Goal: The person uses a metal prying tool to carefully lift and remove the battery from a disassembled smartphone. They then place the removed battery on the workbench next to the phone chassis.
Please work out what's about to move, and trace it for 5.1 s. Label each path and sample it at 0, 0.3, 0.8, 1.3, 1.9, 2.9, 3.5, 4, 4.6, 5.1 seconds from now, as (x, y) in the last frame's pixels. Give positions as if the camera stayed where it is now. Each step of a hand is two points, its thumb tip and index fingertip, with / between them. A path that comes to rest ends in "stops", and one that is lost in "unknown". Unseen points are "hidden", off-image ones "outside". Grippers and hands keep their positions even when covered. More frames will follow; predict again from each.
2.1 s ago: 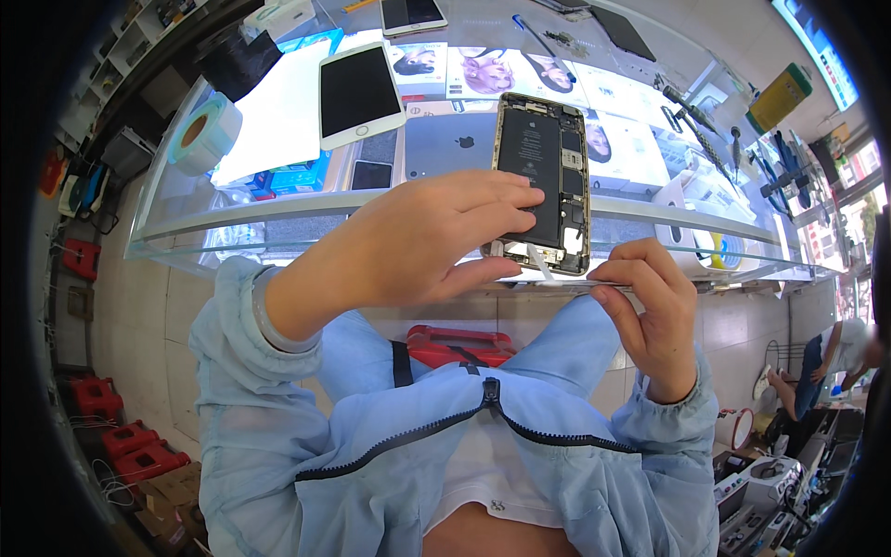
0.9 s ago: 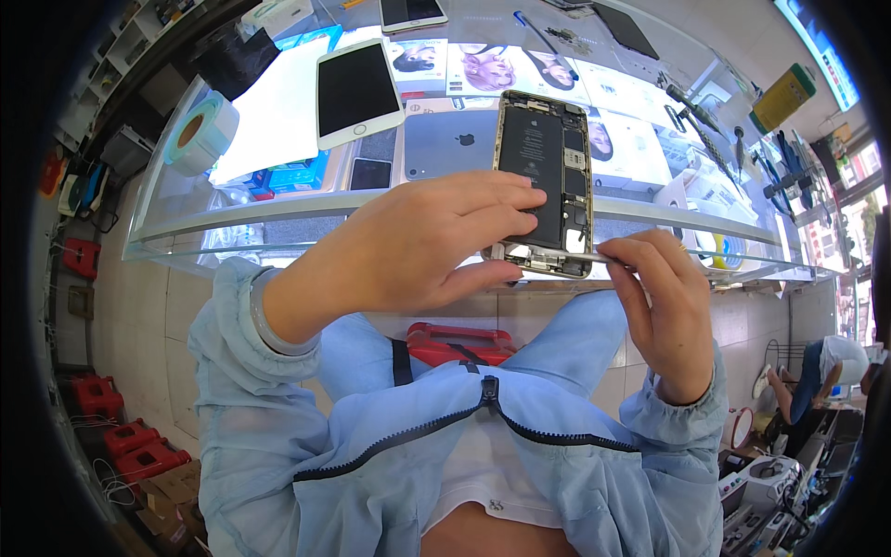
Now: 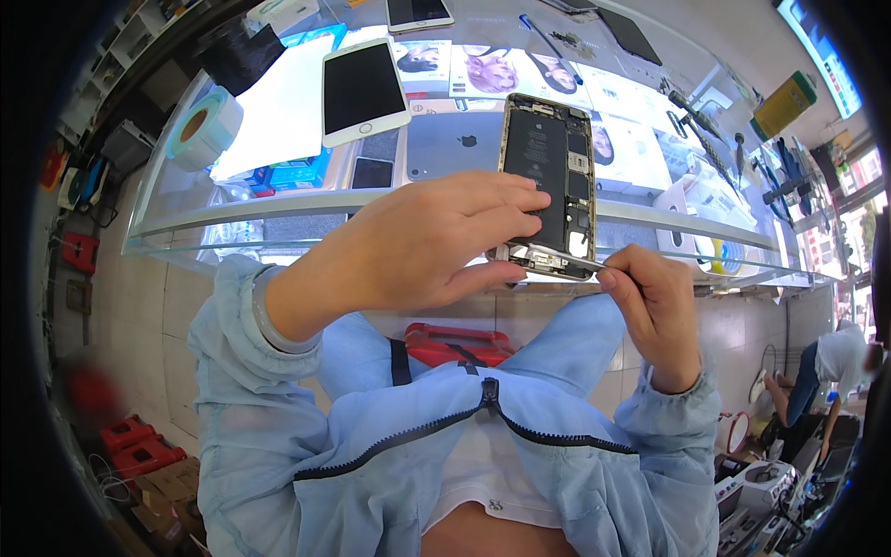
metal tweezers: (585, 263) (651, 231) (724, 326) (774, 452) (696, 418) (608, 306) (600, 304) (597, 279) (606, 279) (602, 271)
white battery adhesive strip: (537, 251) (566, 224) (650, 300) (690, 365) (627, 346) (561, 272) (558, 275) (553, 260) (551, 257) (557, 253)
left hand: (507, 276)/(534, 226) (511, 272)/(529, 229) (516, 270)/(534, 226) (528, 267)/(539, 223) (534, 261)/(538, 218) (515, 264)/(536, 222) (514, 264)/(535, 224) (524, 289)/(533, 250) (532, 278)/(535, 247) (540, 261)/(537, 243)
right hand: (603, 272)/(610, 280) (663, 241)/(670, 250) (732, 347)/(711, 310) (767, 472)/(747, 396) (706, 428)/(697, 367) (606, 316)/(610, 297) (608, 306)/(623, 302) (612, 286)/(625, 281) stops

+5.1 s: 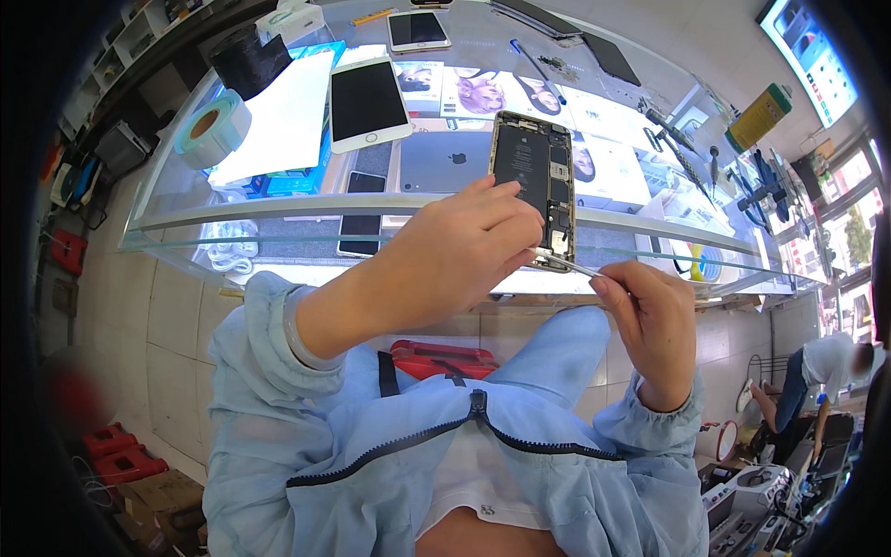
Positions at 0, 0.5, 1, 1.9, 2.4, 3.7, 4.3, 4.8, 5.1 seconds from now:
metal tweezers: (585, 272) (590, 263) (575, 259) (665, 515) (649, 464) (602, 317) (603, 293) (598, 297) (608, 293)
white battery adhesive strip: (543, 253) (540, 249) (532, 245) (611, 399) (584, 371) (563, 286) (568, 274) (558, 277) (570, 271)
left hand: (528, 260)/(525, 242) (522, 252)/(520, 240) (528, 270)/(530, 227) (545, 266)/(545, 217) (543, 258)/(545, 214) (531, 276)/(533, 229) stops
right hand: (596, 291)/(609, 280) (599, 269)/(612, 262) (584, 275)/(598, 268) (645, 530)/(690, 477) (619, 479)/(656, 437) (602, 320)/(611, 305) (609, 301)/(616, 283) (613, 305)/(617, 288) (601, 304)/(603, 283)

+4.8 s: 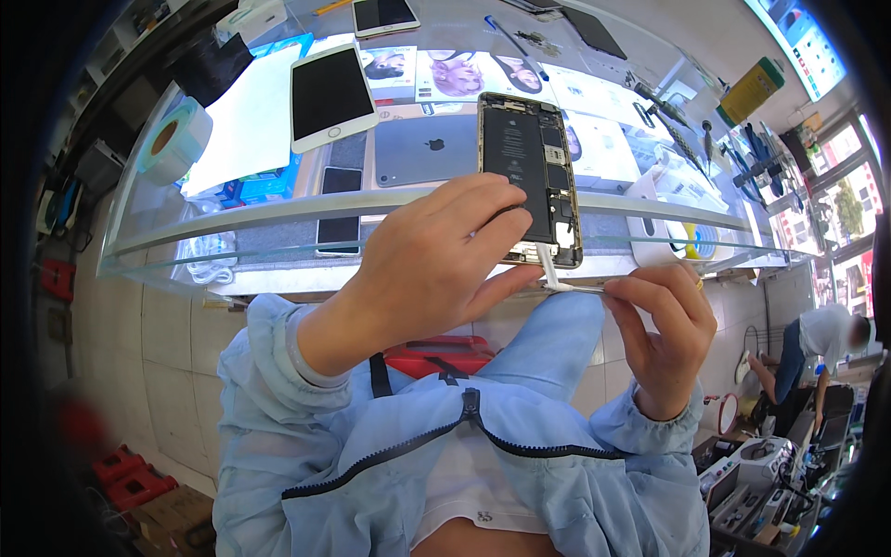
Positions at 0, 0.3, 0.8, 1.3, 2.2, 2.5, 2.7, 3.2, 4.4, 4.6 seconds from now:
metal tweezers: (594, 290) (605, 284) (595, 277) (582, 304) (555, 354) (560, 386) (562, 394) (570, 410) (616, 248) (587, 153)
white battery adhesive strip: (550, 270) (563, 262) (550, 265) hidden hidden hidden hidden hidden (577, 295) (563, 218)
left hand: (522, 271)/(521, 220) (523, 271)/(522, 222) (520, 270)/(521, 223) (528, 263)/(524, 217) (524, 367)/(518, 354) (523, 401)/(511, 390) (522, 410)/(512, 398) (499, 418)/(488, 405) (547, 266)/(583, 274) (525, 279)/(555, 246)
right hand: (611, 297)/(616, 280) (598, 296)/(599, 274) (602, 284)/(611, 266) (658, 409)/(687, 405) (561, 364)/(566, 341) (573, 397)/(581, 375) (582, 405)/(591, 382) (603, 409)/(613, 387) (584, 298)/(585, 277) (574, 226)/(568, 200)

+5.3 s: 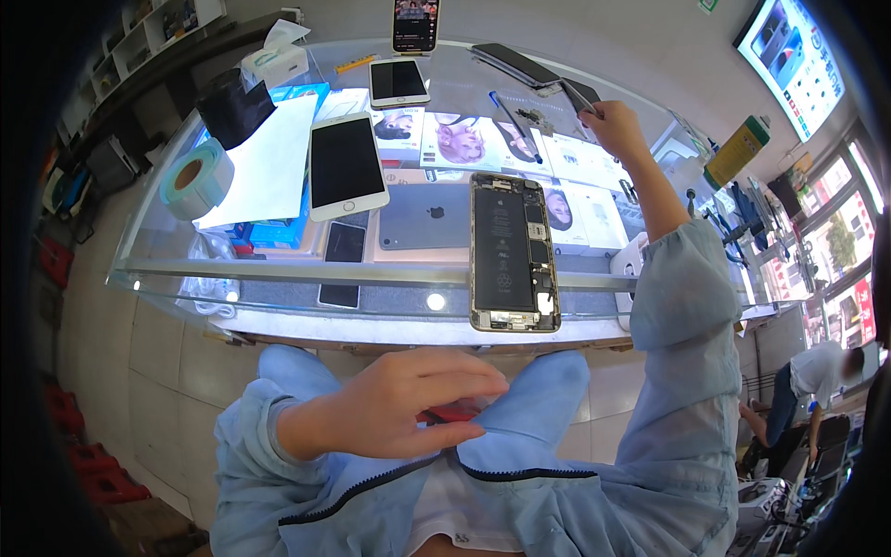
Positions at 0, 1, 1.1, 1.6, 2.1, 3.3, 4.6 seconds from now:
metal tweezers: (582, 99) (571, 319) (573, 314) (550, 316) (565, 303) (552, 308) hidden
left hand: (475, 435)/(505, 388) (475, 350)/(491, 294) (472, 353)/(489, 303) (467, 355)/(476, 302) (470, 356)/(482, 311) (479, 353)/(493, 312) (476, 348)/(493, 310)
right hand: (580, 118)/(584, 119) (584, 334)/(580, 310) (587, 331)/(583, 307) (577, 326)/(568, 302) (583, 315)/(577, 289) (538, 350)/(553, 294) unknown

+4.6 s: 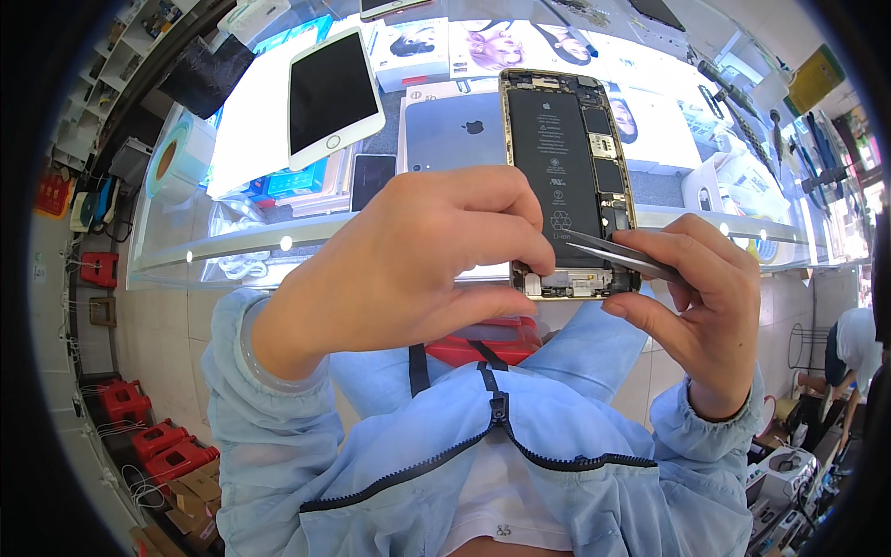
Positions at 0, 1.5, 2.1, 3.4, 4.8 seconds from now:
metal tweezers: hidden (625, 253) (624, 252) (625, 252) (606, 267)
left hand: (520, 318)/(542, 269) (521, 307)/(537, 258) (516, 314)/(532, 262) (511, 305)/(531, 268) (513, 236)/(513, 231)

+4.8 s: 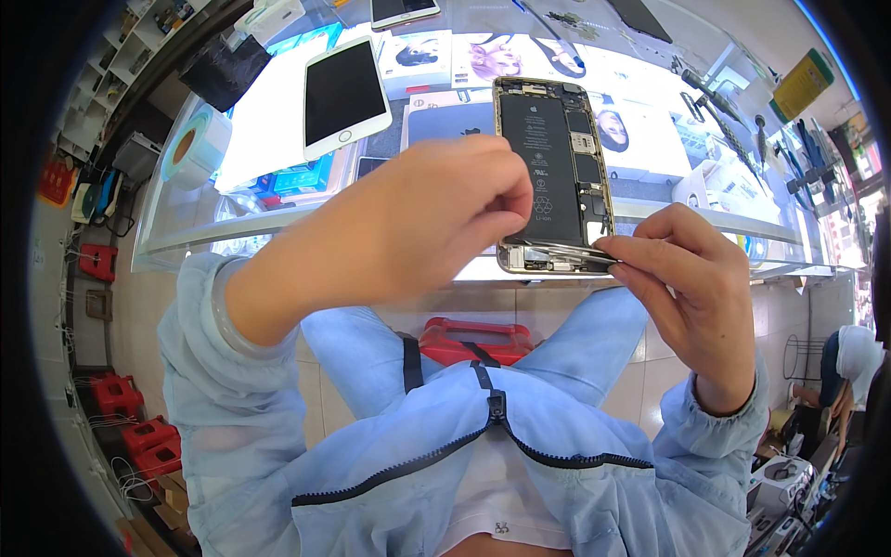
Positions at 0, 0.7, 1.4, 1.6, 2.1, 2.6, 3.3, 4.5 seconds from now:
metal tweezers: (588, 253) (585, 248) (592, 252) (591, 249) (589, 248) (599, 241) (645, 253) (591, 290)
left hand: (501, 222)/(501, 218) (500, 222)/(510, 216) (515, 280)/(514, 231) (512, 278)/(515, 231) (515, 276)/(514, 231) (519, 277)/(518, 229) (528, 239)/(520, 232) (504, 248)/(506, 240)
right hand: (623, 270)/(615, 246) (622, 260)/(615, 244) (631, 265)/(625, 245) (624, 263)/(620, 247) (624, 262)/(620, 246) (631, 251)/(630, 240) (633, 276)/(647, 242) (563, 278)/(579, 240)

